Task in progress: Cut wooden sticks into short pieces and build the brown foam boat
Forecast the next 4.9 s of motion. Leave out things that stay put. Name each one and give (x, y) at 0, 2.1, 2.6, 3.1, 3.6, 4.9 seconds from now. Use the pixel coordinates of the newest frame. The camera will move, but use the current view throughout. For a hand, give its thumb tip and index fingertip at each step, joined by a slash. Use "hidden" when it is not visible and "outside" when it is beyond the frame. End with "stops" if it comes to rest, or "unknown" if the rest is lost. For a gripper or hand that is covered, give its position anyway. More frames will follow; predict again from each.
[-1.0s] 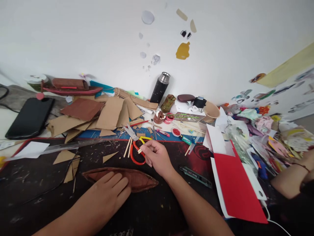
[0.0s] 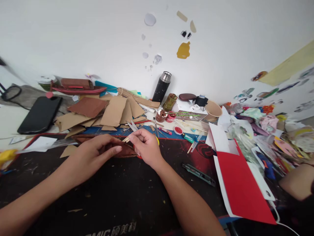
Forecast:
brown boat hull: (112, 146) (118, 152) stops
short wooden stick pieces: (126, 140) (143, 134) (139, 135) (137, 136) (136, 136) (134, 146)
left hand: (122, 147)/(121, 146) (144, 137)/(136, 141) (142, 136)/(135, 141) (140, 138)/(134, 141) (138, 138)/(134, 143) (130, 137)/(127, 141)
right hand: (127, 134)/(131, 139) (147, 131)/(144, 135) (141, 133)/(140, 135) (139, 134)/(139, 137) (137, 136)/(138, 138) (136, 149)/(137, 147)

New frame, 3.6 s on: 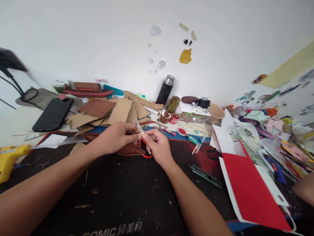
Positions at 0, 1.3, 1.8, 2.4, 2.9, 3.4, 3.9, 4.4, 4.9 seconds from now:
short wooden stick pieces: (142, 134) (138, 145) hidden hidden hidden hidden hidden hidden hidden
left hand: (144, 136)/(139, 141) (135, 137)/(132, 141) (135, 138)/(133, 141) stops
right hand: (142, 134)/(143, 137) (141, 149)/(141, 147) (141, 147)/(142, 146) stops

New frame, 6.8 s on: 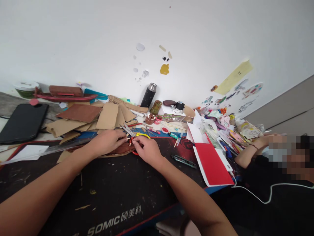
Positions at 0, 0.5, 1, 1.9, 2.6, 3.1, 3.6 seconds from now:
left hand: (127, 139)/(124, 143) (122, 130)/(118, 134) (118, 133)/(114, 136) (118, 138)/(115, 141) (122, 136)/(118, 140) (118, 137)/(118, 139) (125, 133)/(121, 137)

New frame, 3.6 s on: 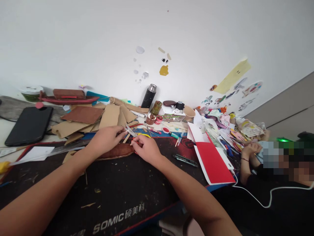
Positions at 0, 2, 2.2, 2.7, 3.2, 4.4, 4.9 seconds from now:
brown boat hull: (115, 151) (124, 149) (124, 149) (124, 144) (143, 126) (136, 124) (136, 124)
short wooden stick pieces: (132, 142) (156, 143) (159, 143) stops
left hand: (127, 133)/(123, 137) (116, 158)/(124, 144) (114, 159)/(123, 146) (117, 154)/(121, 143) (137, 132)/(138, 126) (137, 145)/(135, 144) (126, 162)/(131, 157)
right hand: (133, 143)/(133, 144) (156, 141)/(156, 143) (159, 141)/(159, 142) (158, 142)/(158, 142) (161, 140)/(159, 142) (157, 144)/(155, 144) (168, 145)/(165, 147)

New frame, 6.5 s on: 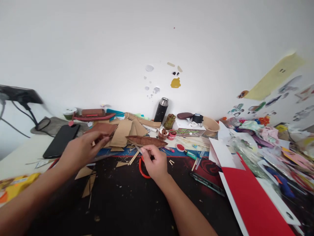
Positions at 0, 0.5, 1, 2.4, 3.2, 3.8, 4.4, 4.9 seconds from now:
brown square sheet: (104, 129) (105, 126) (106, 124) (141, 138) (136, 139) (136, 140) (134, 139) (138, 154)
right hand: (143, 149)/(141, 151) (141, 155)/(140, 156) (137, 157)/(136, 157) (160, 143)/(159, 146) (156, 145)/(156, 152) (153, 146)/(154, 150) (156, 145)/(152, 149) (151, 148)/(149, 153)

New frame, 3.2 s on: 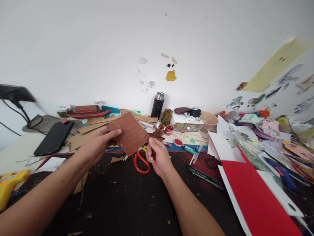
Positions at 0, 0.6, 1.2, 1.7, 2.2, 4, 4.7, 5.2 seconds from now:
brown boat hull: (154, 137) (154, 137) (154, 137) (154, 137) (154, 137) (154, 137) (140, 137) (130, 140)
brown square sheet: (129, 133) (129, 133) (126, 132) (132, 148) (137, 141) (153, 129) (156, 128) (151, 130)
left hand: (125, 129)/(123, 129) (125, 127)/(127, 127) (128, 135)/(129, 130) (131, 144)/(135, 139) (90, 126)/(130, 123) unknown
right hand: (150, 138)/(151, 146) (147, 140)/(149, 144) (150, 138)/(147, 143) (144, 142)/(144, 147) (151, 138)/(151, 145) (161, 132)/(162, 140) (162, 131)/(162, 138) (159, 133)/(159, 140)

